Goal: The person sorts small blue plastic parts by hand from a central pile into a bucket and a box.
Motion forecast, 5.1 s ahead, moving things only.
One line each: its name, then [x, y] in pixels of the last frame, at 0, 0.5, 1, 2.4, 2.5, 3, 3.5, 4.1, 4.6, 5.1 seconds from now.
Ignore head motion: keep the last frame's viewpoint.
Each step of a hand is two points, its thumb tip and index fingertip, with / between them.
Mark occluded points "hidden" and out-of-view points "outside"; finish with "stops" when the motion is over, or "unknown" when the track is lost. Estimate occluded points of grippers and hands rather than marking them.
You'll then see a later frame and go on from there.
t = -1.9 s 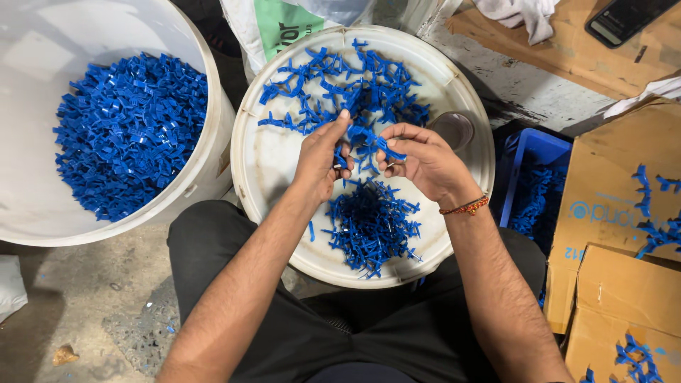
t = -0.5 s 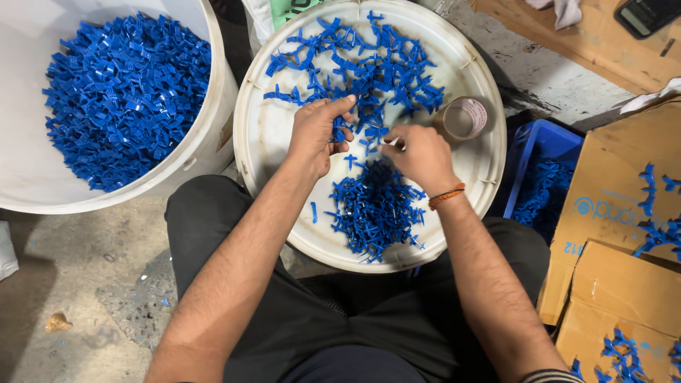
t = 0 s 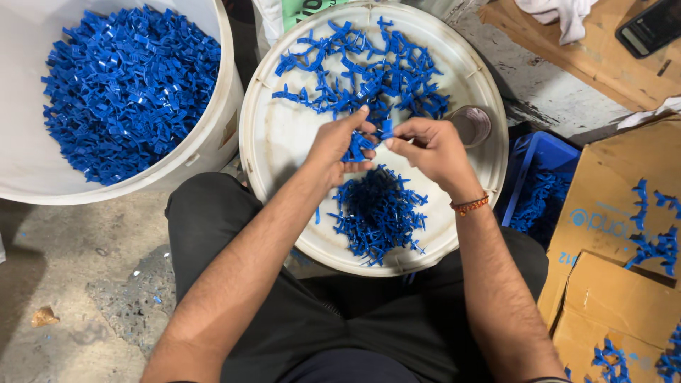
handful of blue plastic clips: [359, 147] [351, 141] [358, 152] [349, 136] [349, 133] [347, 137] [351, 141] [365, 125] [366, 143] [373, 154]
small blue plastic sprue piece: hidden hidden hidden hidden hidden [381, 155] [385, 120] [384, 138] [397, 129] [399, 146]
left hand: [364, 110]/[370, 128] [368, 105]/[354, 126] [363, 108]/[373, 133] [363, 104]/[361, 116] [361, 105]/[363, 110] [361, 108]/[364, 113] [370, 104]/[369, 112] [387, 120]/[380, 125] [385, 114]/[379, 125] [397, 137]/[387, 150]
right hand: [389, 145]/[391, 141] [386, 153]/[386, 137] [395, 135]/[396, 125] [392, 158]/[385, 144] [394, 159]/[386, 150] [389, 164]/[381, 148] [395, 141]/[392, 135] [391, 142]/[392, 146] [399, 142]/[397, 133] [399, 161]/[407, 155]

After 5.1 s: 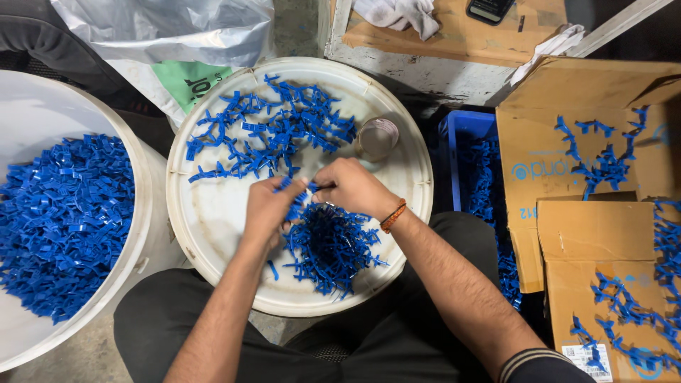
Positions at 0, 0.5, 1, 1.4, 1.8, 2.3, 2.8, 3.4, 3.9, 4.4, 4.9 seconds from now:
handful of blue plastic clips: [289, 202] [292, 201] [243, 191] [250, 192] [269, 187] [253, 178] [240, 190] [248, 197] [260, 202] [272, 198] [275, 204]
blue plastic sprue with clips: hidden hidden hidden hidden hidden hidden [290, 186] [286, 177] [294, 175] stops
small bunch of blue plastic clips: hidden hidden hidden hidden hidden hidden hidden hidden [340, 175] [318, 151] [330, 175]
left hand: [304, 180]/[302, 193] [310, 203]/[307, 202] [237, 161]/[243, 173] [255, 171]/[259, 173] [277, 172]/[280, 168] [264, 168]/[261, 170] [238, 162]/[244, 164] [254, 171]/[254, 177] [268, 175]/[269, 181] [284, 180]/[286, 187] [284, 179]/[285, 185]
right hand: [314, 200]/[320, 191] [314, 173]/[326, 170] [289, 202]/[270, 187] [293, 194]/[289, 190] [284, 187]/[287, 193] [288, 205]/[298, 211] [293, 193]/[294, 188] [312, 172]/[313, 177] [324, 163]/[323, 165] [308, 149]/[300, 160] [322, 146]/[316, 158]

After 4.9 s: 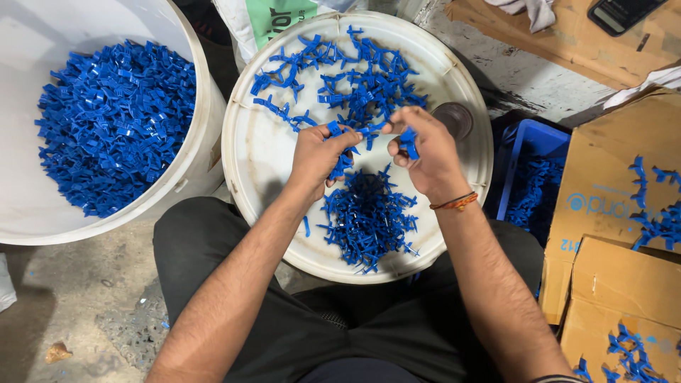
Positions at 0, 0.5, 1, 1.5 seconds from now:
handful of blue plastic clips: [340, 157] [342, 156] [326, 143] [328, 144]
small bunch of blue plastic clips: [408, 143] [398, 140] [379, 143] [399, 146]
left hand: [358, 134]/[357, 140] [359, 130]/[357, 135] [332, 112]/[339, 113] [340, 108]/[339, 131]
right hand: [410, 110]/[399, 121] [391, 118]/[385, 129] [366, 141]/[373, 132] [390, 133]/[388, 141]

